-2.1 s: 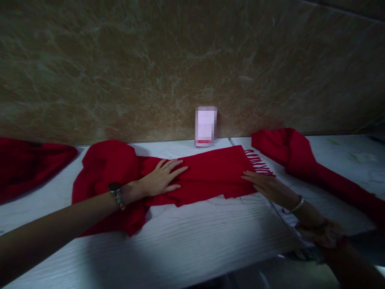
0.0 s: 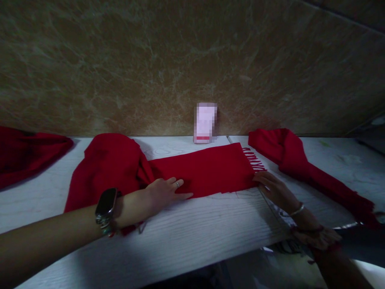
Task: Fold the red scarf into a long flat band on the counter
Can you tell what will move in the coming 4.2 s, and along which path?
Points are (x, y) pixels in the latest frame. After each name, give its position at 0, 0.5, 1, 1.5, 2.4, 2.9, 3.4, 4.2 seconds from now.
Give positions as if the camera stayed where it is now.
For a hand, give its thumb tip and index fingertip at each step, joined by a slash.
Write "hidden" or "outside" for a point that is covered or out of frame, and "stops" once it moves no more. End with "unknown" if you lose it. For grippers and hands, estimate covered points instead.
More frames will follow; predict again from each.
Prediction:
red fringed scarf: (168, 170) (170, 173) (170, 174) (170, 168) (167, 170) (169, 168) (167, 168) (172, 186)
left hand: (163, 193)/(190, 195) (210, 190)/(217, 183) (204, 196)/(212, 194) (215, 177)/(214, 159) (214, 178)/(213, 159) (206, 179)/(205, 161) (204, 181)/(203, 162) (192, 176)/(194, 160)
right hand: (259, 182)/(251, 181) (253, 182)/(240, 177) (256, 185)/(245, 181) (221, 156)/(218, 148) (231, 146)/(230, 136) (224, 157)/(223, 149) (229, 156)/(229, 148) (217, 157)/(217, 146)

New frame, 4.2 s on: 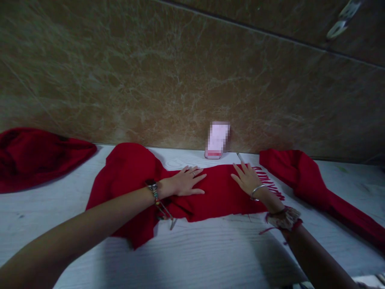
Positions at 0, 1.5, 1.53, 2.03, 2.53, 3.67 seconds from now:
red fringed scarf: (180, 201) (155, 177) (155, 177) (156, 180) (152, 187) (157, 190)
left hand: (203, 193)/(205, 175) (94, 158)/(102, 145) (94, 158)/(102, 145) (114, 183)/(130, 184) (131, 175)/(138, 172) unknown
right hand: (228, 174)/(228, 164) (203, 192)/(200, 175) (202, 195)/(198, 176) (201, 190)/(198, 182) (203, 189)/(197, 173) (201, 199)/(198, 203)

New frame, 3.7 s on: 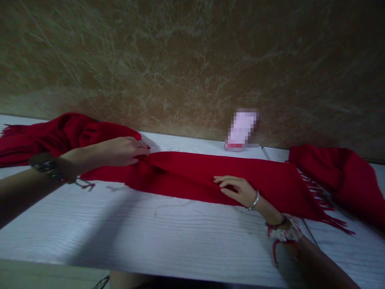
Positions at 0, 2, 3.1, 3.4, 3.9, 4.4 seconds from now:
red fringed scarf: (177, 175) (186, 177) stops
right hand: (220, 189)/(217, 192) (246, 205)/(236, 204) (250, 203)/(240, 206) (250, 204)/(241, 207) (261, 197)/(252, 188) (235, 177)/(232, 163)

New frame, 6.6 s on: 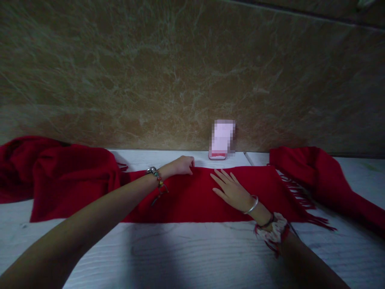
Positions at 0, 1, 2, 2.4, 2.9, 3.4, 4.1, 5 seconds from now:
red fringed scarf: (174, 197) (174, 204) (173, 196) (172, 195) (171, 195) (171, 194) (169, 193) (162, 193)
left hand: (190, 172)/(193, 169) (192, 187)/(195, 175) (175, 173)/(178, 168) (172, 179)/(174, 172) (162, 175)/(163, 173) (162, 174)/(161, 170) (152, 173)/(152, 171) (145, 171)/(146, 170)

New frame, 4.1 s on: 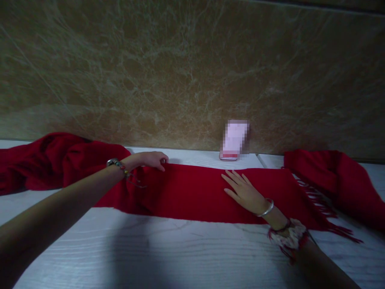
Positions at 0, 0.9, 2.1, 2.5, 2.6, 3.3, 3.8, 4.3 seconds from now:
red fringed scarf: (180, 191) (173, 190) (165, 186) (162, 185) (160, 186) (158, 189) (160, 192) (160, 191)
right hand: (224, 189)/(220, 177) (209, 187)/(205, 173) (168, 221)/(158, 211) unknown

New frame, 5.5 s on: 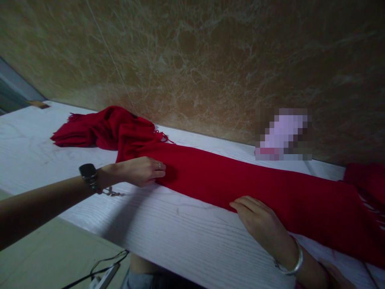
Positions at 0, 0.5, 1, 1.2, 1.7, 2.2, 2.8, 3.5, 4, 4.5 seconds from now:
red fringed scarf: (192, 173) (193, 174) (193, 175) (193, 175) (193, 176) (207, 182) (211, 182) stops
left hand: (155, 177)/(158, 180) (153, 180)/(159, 182) (152, 178)/(158, 178) (150, 179)/(157, 180) (153, 185)/(158, 186) (200, 179)/(207, 166) (205, 175)/(209, 161) (209, 168)/(213, 157) stops
right hand: (242, 207)/(228, 206) (237, 209)/(227, 213) (237, 205)/(230, 208) (240, 205)/(234, 205) (235, 216)/(230, 218) (232, 206)/(230, 184) (238, 191)/(240, 173) (241, 181)/(247, 166) (249, 180)/(258, 164) (241, 203)/(245, 180)

